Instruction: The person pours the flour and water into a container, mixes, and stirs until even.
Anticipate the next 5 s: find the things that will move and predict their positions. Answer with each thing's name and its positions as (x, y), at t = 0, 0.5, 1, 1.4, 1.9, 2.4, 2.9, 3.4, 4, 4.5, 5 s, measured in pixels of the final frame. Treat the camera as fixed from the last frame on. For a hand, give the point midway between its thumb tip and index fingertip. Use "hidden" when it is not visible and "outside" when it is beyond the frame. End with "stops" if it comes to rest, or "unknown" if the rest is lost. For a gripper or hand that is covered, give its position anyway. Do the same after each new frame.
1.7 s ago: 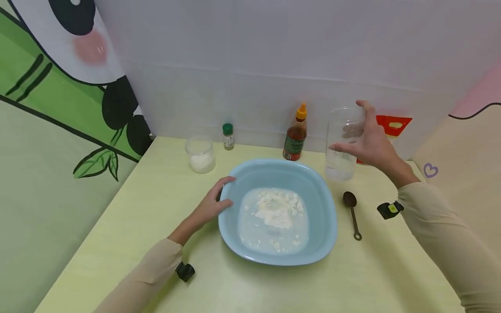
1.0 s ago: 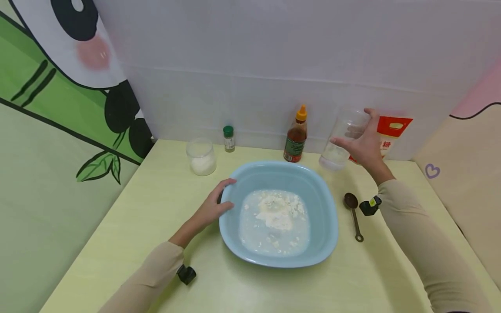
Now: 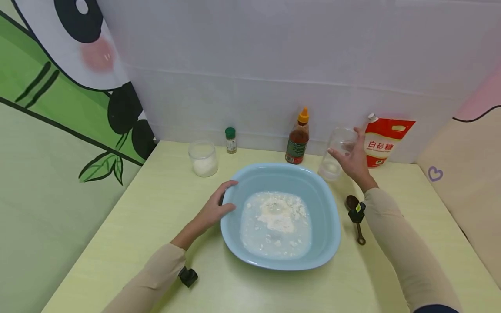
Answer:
dark brown measuring spoon: (355, 217) (355, 217) (355, 217) (355, 217) (355, 217) (356, 215) (352, 215) (351, 199) (319, 183) (299, 205) (298, 204)
right hand: (334, 139) (335, 140) (345, 145) (354, 172) (346, 213) (346, 223) (343, 222) (345, 206) (323, 189) (297, 198) (296, 201)

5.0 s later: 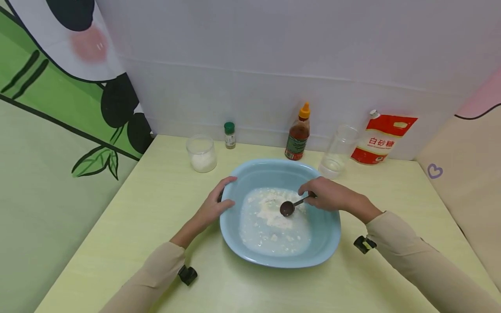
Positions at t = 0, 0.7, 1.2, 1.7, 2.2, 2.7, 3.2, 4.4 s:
dark brown measuring spoon: (297, 203) (298, 204) (298, 204) (284, 212) (297, 203) (279, 211) (298, 202) (283, 188)
right hand: (295, 199) (297, 204) (297, 203) (284, 210) (296, 201) (280, 209) (297, 198) (283, 188)

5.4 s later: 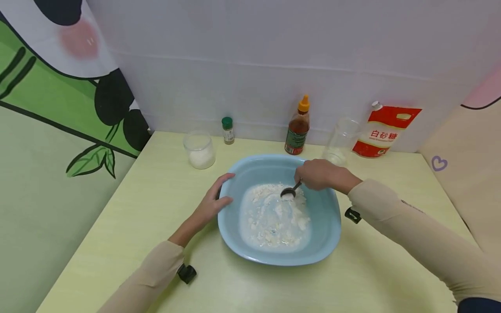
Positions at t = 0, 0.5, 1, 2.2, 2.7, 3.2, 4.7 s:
dark brown measuring spoon: (294, 188) (261, 202) (295, 217) hidden (268, 202) (302, 200) (294, 216)
right hand: (293, 186) (263, 199) (291, 208) unknown

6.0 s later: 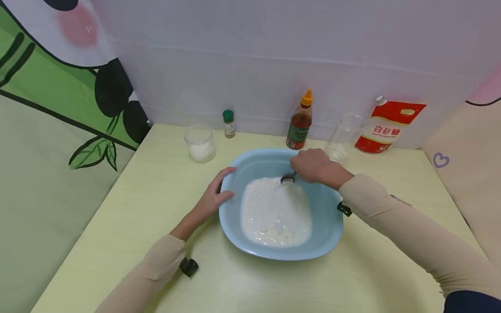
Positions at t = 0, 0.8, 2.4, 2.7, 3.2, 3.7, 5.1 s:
dark brown measuring spoon: (292, 177) (275, 179) (310, 209) (280, 222) (270, 183) (295, 215) (260, 218)
right hand: (294, 173) (277, 180) (302, 194) (279, 211) (273, 181) (291, 202) (263, 209)

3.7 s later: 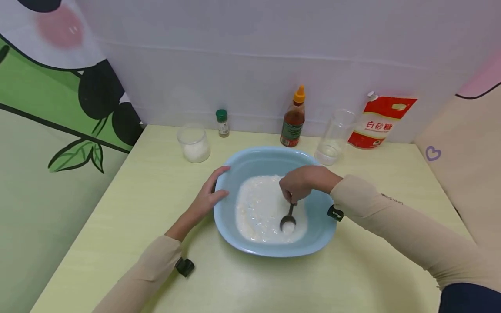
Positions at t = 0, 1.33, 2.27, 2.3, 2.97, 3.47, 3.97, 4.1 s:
dark brown measuring spoon: (290, 213) (255, 217) (298, 207) (295, 211) (274, 174) (272, 217) (268, 177) (277, 175)
right hand: (286, 200) (258, 208) (290, 198) (290, 198) (276, 169) (272, 205) (270, 174) (278, 171)

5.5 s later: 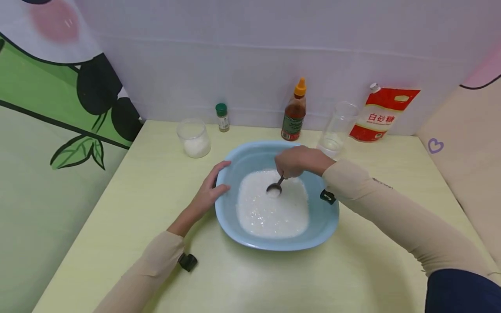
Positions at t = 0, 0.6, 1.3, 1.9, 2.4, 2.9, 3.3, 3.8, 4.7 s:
dark brown measuring spoon: (279, 183) (253, 199) (287, 206) (267, 180) (297, 197) (253, 208) (269, 174) (263, 205) (262, 203)
right hand: (277, 179) (257, 193) (283, 195) (268, 175) (294, 188) (256, 201) (271, 170) (265, 197) (262, 195)

